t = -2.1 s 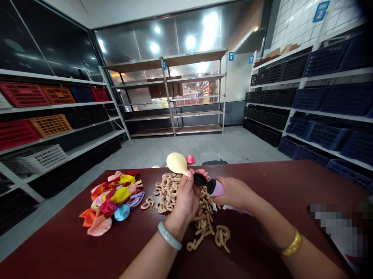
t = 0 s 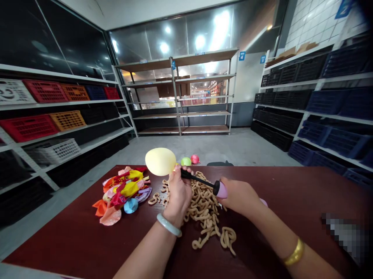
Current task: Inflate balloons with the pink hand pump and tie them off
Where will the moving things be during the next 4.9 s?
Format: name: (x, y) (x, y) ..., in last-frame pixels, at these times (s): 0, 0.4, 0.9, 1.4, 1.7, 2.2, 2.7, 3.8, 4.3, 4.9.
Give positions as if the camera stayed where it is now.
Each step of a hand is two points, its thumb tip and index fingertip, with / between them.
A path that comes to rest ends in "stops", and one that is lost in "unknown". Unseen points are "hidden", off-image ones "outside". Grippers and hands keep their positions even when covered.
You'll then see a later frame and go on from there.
pale yellow balloon: (161, 161) (175, 164) (139, 160) (173, 160) (168, 160) (141, 161) (166, 160) (163, 156) (131, 159) (164, 160)
left hand: (182, 165)/(181, 169) (198, 171)/(199, 175) (165, 161)/(164, 164) (193, 169)/(194, 174) (192, 168)/(193, 172) (168, 162)/(167, 166) (195, 169)/(195, 175) (193, 166)/(194, 172) (164, 161)/(165, 166) (192, 168)/(194, 174)
right hand: (220, 195)/(224, 188) (214, 194)/(220, 189) (218, 193)/(222, 186) (215, 196)/(220, 189) (212, 194)/(218, 189) (217, 198)/(222, 190) (212, 198)/(217, 192) (212, 199)/(216, 191) (220, 202)/(224, 193) (213, 201)/(218, 193)

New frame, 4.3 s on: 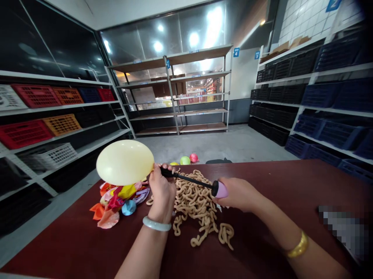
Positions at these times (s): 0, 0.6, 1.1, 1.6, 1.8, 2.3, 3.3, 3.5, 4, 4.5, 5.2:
pale yellow balloon: (125, 162) (158, 161) (125, 162) (149, 147) (120, 152) (131, 162) (126, 164) (154, 159) (127, 158) (143, 155) (111, 159)
pink hand pump: (221, 190) (214, 190) (214, 196) (208, 194) (209, 197) (214, 198) (215, 196) stops
left hand: (159, 162)/(160, 167) (187, 167)/(189, 174) (162, 163)/(161, 168) (184, 163)/(184, 172) (161, 160)/(160, 167) (167, 165)/(166, 171) (166, 165)/(164, 171) (186, 169)/(185, 176) (170, 163)/(168, 169) (178, 166)/(177, 173) (155, 162)/(154, 166)
right hand: (216, 199)/(220, 191) (210, 199)/(214, 191) (210, 205)/(211, 194) (202, 203)/(206, 191) (206, 207)/(206, 193) (208, 212)/(203, 192) (212, 206)/(212, 193) stops

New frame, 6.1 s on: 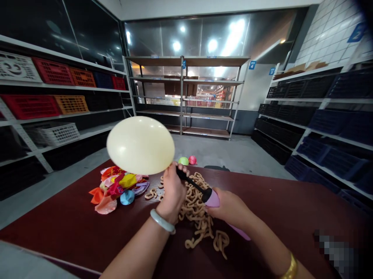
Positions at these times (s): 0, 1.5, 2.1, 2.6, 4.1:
pale yellow balloon: (140, 145) (126, 152) (182, 151) (159, 155) (157, 145)
pink hand pump: (213, 199) (222, 197) (224, 197) (225, 196) (231, 190)
left hand: (179, 162)/(176, 166) (168, 159)/(166, 164) (200, 172)/(200, 175) (169, 159)/(168, 163) (179, 163)/(179, 164)
right hand: (207, 209)/(208, 195) (215, 208)/(221, 199) (206, 204)/(213, 191) (214, 207)/(219, 195) (227, 193)/(225, 182)

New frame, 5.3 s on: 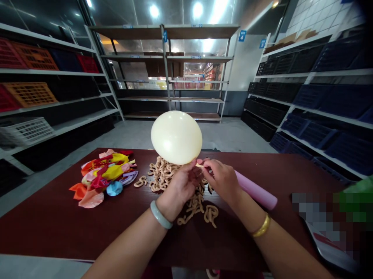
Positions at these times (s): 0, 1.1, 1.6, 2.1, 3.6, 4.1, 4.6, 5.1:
pale yellow balloon: (176, 137) (173, 133) (148, 125) (120, 125) (139, 125) (136, 126) (149, 126) (147, 130)
beige string piece: hidden hidden hidden hidden (187, 127) (174, 145) (166, 152) (162, 151)
left hand: (198, 161)/(200, 160) (204, 165)/(203, 161) (160, 143)/(161, 144) (143, 142)/(147, 145) (165, 146)/(168, 149) (162, 145)/(165, 148) (168, 148)/(169, 150) (167, 150)/(166, 151)
right hand: (204, 168)/(202, 168) (203, 163)/(203, 166) (168, 147)/(171, 153) (180, 157)/(180, 156) (198, 87)/(189, 85) (169, 121)/(173, 122) (169, 151)/(169, 154) (169, 152)/(167, 153)

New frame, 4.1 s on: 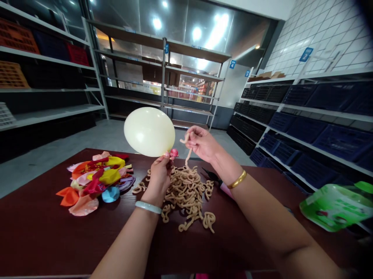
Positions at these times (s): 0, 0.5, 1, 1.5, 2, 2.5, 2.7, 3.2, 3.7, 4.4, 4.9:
pale yellow balloon: (149, 132) (160, 133) (156, 136) (151, 135) (166, 136) (172, 133) (171, 130) (189, 136) (195, 141) (192, 141) (190, 139)
beige string piece: (189, 153) (173, 159) (168, 158) (167, 158) (160, 159) (173, 156) (174, 155) (184, 161) (191, 165) (193, 166) (194, 166)
left hand: (172, 152)/(171, 155) (175, 155)/(175, 157) (174, 157)/(172, 157) (172, 155)/(171, 160) (178, 159)/(174, 161) (179, 160)/(175, 158) (177, 158)/(174, 157) (186, 160)/(188, 162) (191, 165)/(195, 166) (193, 167)/(196, 166) (196, 167)/(198, 165)
right hand: (188, 133)/(189, 133) (176, 158)/(174, 161) (175, 159)/(172, 159) (172, 158)/(171, 159) (170, 152)/(172, 159) (171, 160)/(170, 161) (179, 155)/(179, 156) (188, 169)/(184, 169) (195, 166)/(193, 167) (196, 165)/(195, 166) (199, 164)/(198, 166)

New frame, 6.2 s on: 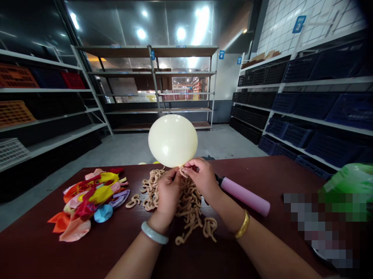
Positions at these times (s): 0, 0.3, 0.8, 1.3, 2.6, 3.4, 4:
pale yellow balloon: (173, 140) (172, 137) (165, 136) (167, 141) (179, 140) (172, 138) hidden
beige string piece: (182, 172) (182, 170) (181, 170) (186, 171) (183, 170) (181, 144) hidden
left hand: (183, 170)/(186, 169) (183, 169)/(185, 169) (181, 169)/(184, 169) (184, 170)/(186, 174) (186, 171)/(188, 175) (179, 170)/(183, 168) (158, 171)/(160, 162)
right hand: (184, 168)/(186, 169) (183, 169)/(186, 172) (182, 169)/(184, 169) (188, 166)/(191, 167) (183, 170)/(183, 171) (178, 136)/(179, 137) (120, 180)/(119, 177)

